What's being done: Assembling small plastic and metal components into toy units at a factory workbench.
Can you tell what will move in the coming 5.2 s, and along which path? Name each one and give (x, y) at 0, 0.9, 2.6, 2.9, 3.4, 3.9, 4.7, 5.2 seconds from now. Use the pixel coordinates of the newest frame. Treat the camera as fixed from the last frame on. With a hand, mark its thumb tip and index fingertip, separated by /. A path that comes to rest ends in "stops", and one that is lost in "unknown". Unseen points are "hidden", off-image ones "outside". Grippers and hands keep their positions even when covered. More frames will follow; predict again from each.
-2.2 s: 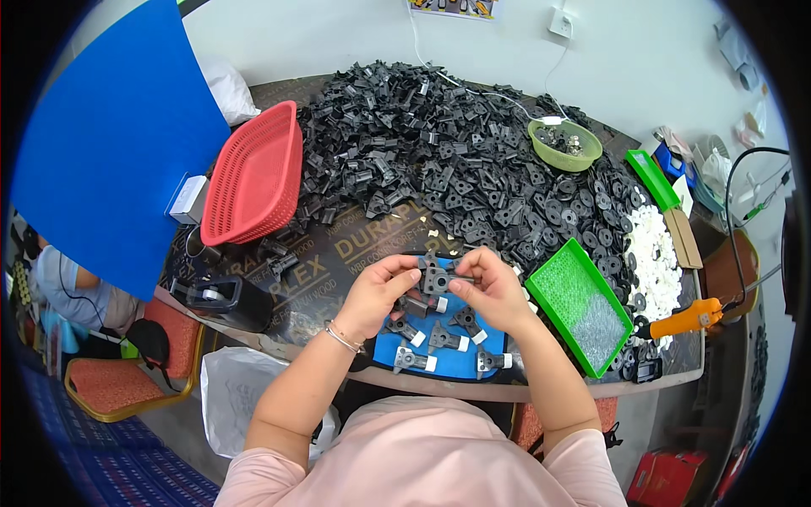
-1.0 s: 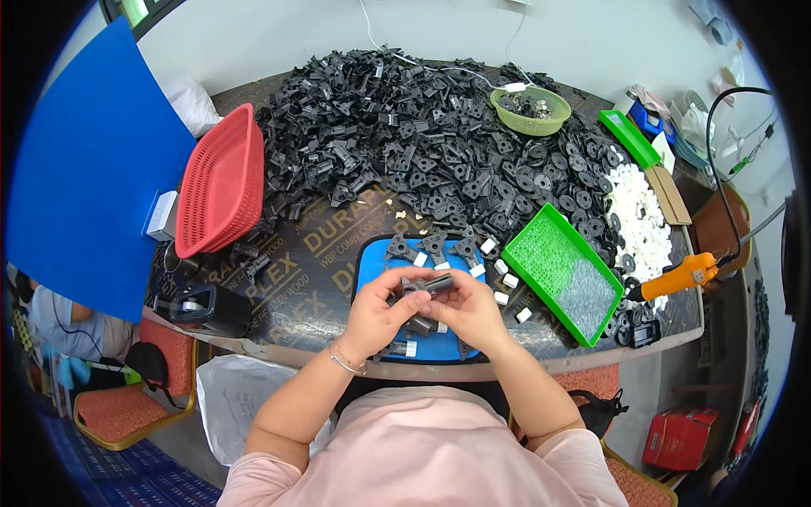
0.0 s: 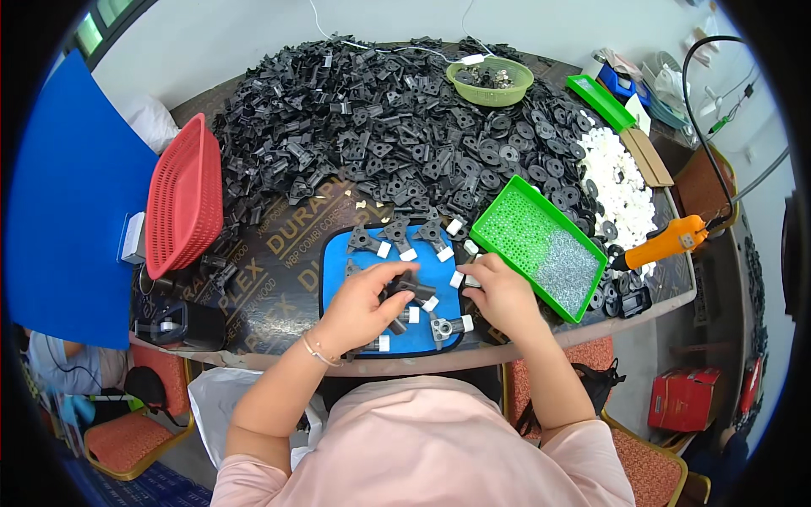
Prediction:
black triangular plastic bracket: (408, 286) (458, 284) (442, 269) stops
black triangular plastic bracket: hidden hidden (399, 283) (411, 292) (452, 296) (450, 291) (447, 284) (453, 299)
small white plastic cap: (456, 279) hidden (475, 283) (463, 290) hidden hidden hidden (472, 314)
left hand: (408, 295)/(413, 267) (447, 291)/(459, 276) (386, 290)/(388, 268) (407, 301)/(414, 279) (444, 302)/(457, 286) (457, 321)/(469, 302) (405, 278)/(402, 246) (362, 307)/(373, 276)
right hand: (470, 293)/(466, 274) (448, 295)/(454, 282) (480, 297)/(482, 277) (467, 299)/(468, 289) (463, 308)/(462, 293) (465, 308)/(467, 301) (463, 298)/(464, 284) (474, 303)/(471, 290)

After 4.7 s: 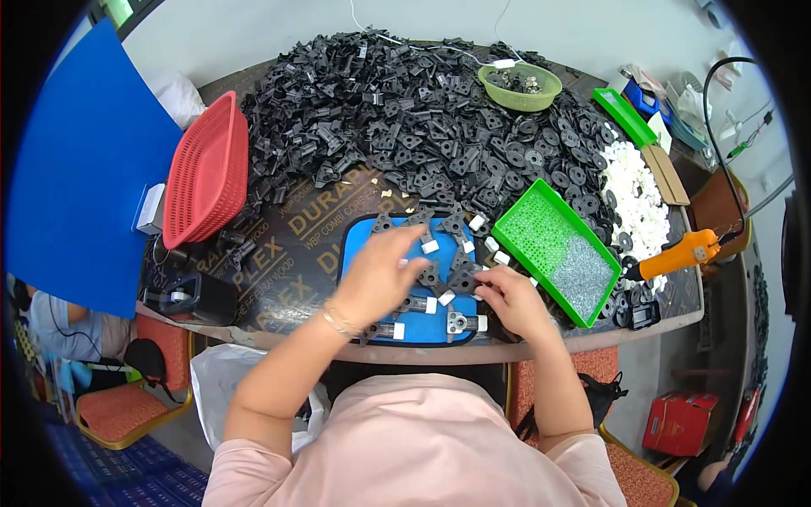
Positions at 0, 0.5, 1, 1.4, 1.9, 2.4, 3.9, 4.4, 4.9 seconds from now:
handful of small metal bearings: hidden hidden hidden hidden hidden (537, 99) (396, 329) (386, 329) (380, 323)
left hand: (425, 268)/(425, 236) (377, 295)/(392, 265) (403, 332)/(414, 303) (393, 324)/(396, 290) (336, 325)/(333, 310) (334, 316)/(330, 303) (393, 306)/(410, 302) (385, 305)/(398, 304) (379, 304)/(392, 303)
right hand: (479, 294)/(480, 280) (488, 300)/(487, 287) (467, 325)/(465, 310) (515, 168)/(512, 150) (538, 110)/(536, 107) (532, 88)/(532, 86) (417, 315)/(409, 305) (404, 318)/(396, 298) (398, 302)/(389, 290)

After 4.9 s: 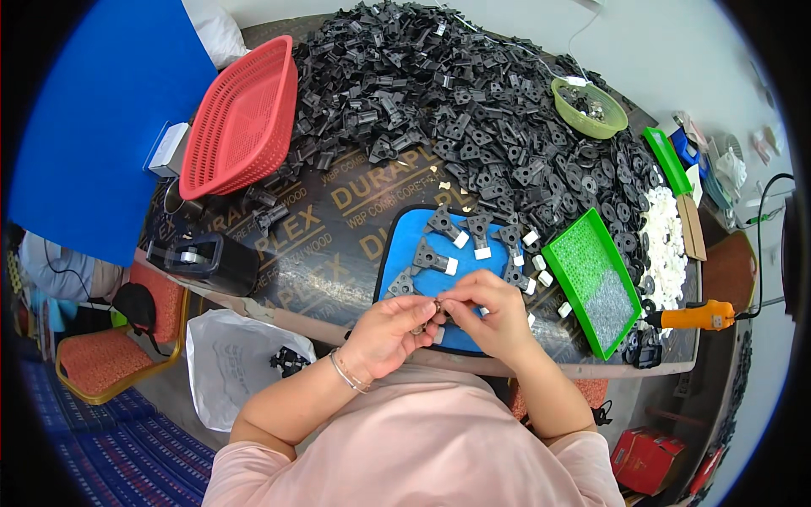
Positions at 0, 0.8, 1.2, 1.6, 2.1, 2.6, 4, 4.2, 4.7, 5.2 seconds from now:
handful of small metal bearings: (423, 324) (393, 303) (393, 306) (388, 311) (371, 317) (384, 331) hidden hidden hidden hidden
left hand: (427, 305)/(439, 306) (397, 281)/(413, 279) (396, 278)/(409, 278) (391, 285)/(404, 285) (373, 295)/(385, 289) (389, 307)/(402, 305) (388, 315)/(394, 317) (381, 316)/(388, 320) stops
right hand: (447, 306)/(442, 293) (436, 261)/(435, 253) (412, 292)/(406, 275) (410, 290)/(406, 279) (416, 287)/(416, 279) (404, 318)/(397, 302) (458, 286)/(449, 284) (457, 288)/(451, 284) (425, 328)/(426, 322) (424, 324)/(425, 315)

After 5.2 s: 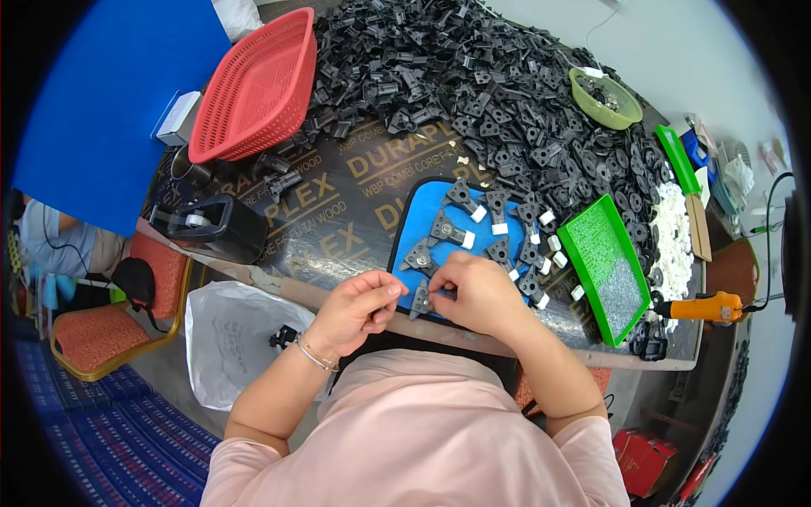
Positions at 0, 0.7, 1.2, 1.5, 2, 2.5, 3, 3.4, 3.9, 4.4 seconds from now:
handful of small metal bearings: hidden (393, 294) (404, 297) (423, 298) (428, 303) (437, 303) (440, 303) (438, 302) (435, 302) (441, 295)
left hand: (394, 287)/(401, 292) (398, 289)/(408, 273) (409, 287)/(419, 268) (420, 291)/(441, 269) (442, 281)/(448, 279) (450, 275)/(455, 275) (455, 275)/(457, 275) (454, 278)/(455, 277) (451, 277)/(452, 274) (452, 266)/(455, 266)
right hand: (437, 298)/(439, 289) (506, 265)/(505, 240) (486, 268)/(482, 254) (449, 299)/(444, 286) (462, 292)/(460, 279) (468, 293)/(471, 279) (471, 290)/(471, 274) (514, 249)/(515, 246) (500, 259)/(504, 251) (468, 287)/(468, 267)

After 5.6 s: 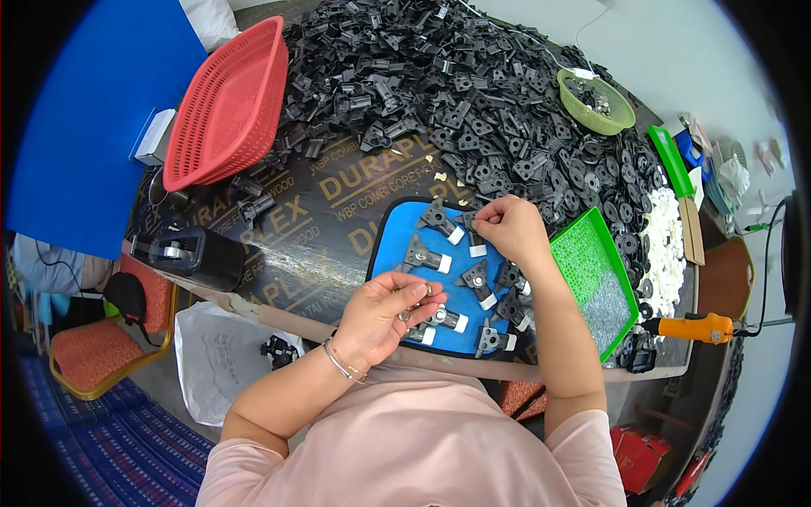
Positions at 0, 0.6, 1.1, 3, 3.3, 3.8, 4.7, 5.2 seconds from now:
handful of small metal bearings: (407, 312) (402, 303) (396, 300) (414, 309) (413, 310) (419, 313) (424, 319) (430, 327)
left hand: (421, 286)/(421, 283) (409, 274)/(411, 272) (408, 271)/(412, 269) (427, 284)/(428, 279) (425, 284)/(427, 281) (427, 284)/(429, 282) (425, 294)/(443, 289) (438, 300)/(447, 296)
right hand: (478, 226)/(483, 221) (426, 287)/(423, 271) (451, 213)/(453, 209) (518, 236)/(519, 233) (515, 235)/(518, 232) (457, 298)/(456, 282) (517, 274)/(521, 267) (498, 292)/(502, 279)

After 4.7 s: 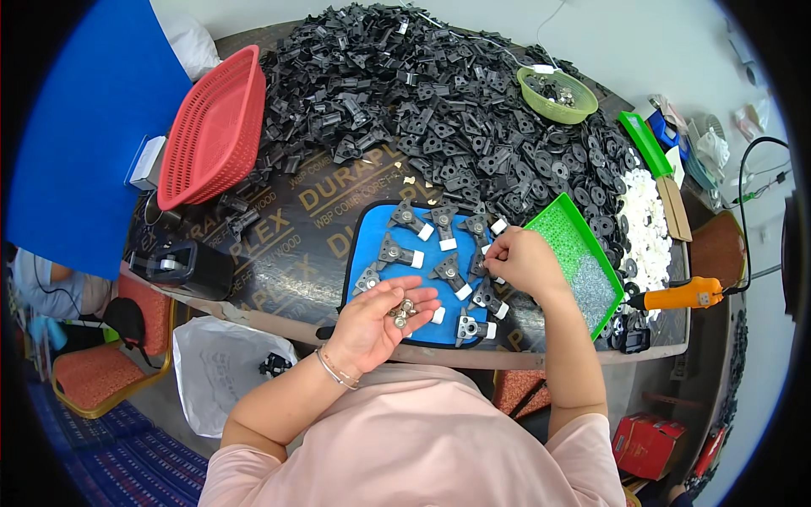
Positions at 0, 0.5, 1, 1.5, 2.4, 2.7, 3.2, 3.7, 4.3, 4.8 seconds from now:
handful of small metal bearings: (402, 312) (407, 319) (411, 323) (414, 322) (418, 329) (414, 329) (412, 322) (424, 272) (563, 105) (567, 102)
left hand: (400, 288)/(418, 282) (413, 292)/(422, 288) (416, 296)/(427, 289) (423, 298)/(432, 293) (428, 302)/(436, 295) (425, 304)/(433, 297) (421, 302)/(427, 292) (419, 255)/(435, 250) (425, 245)/(440, 231) (320, 258)/(338, 261)
right hand: (492, 265)/(496, 258) (471, 280)/(473, 268) (435, 307)/(434, 295) (500, 293)/(505, 290) (443, 316)/(443, 300) (463, 311)/(460, 300) (478, 330)/(480, 322) (473, 267)/(449, 256) (583, 98)/(559, 97) (558, 181)/(574, 152)

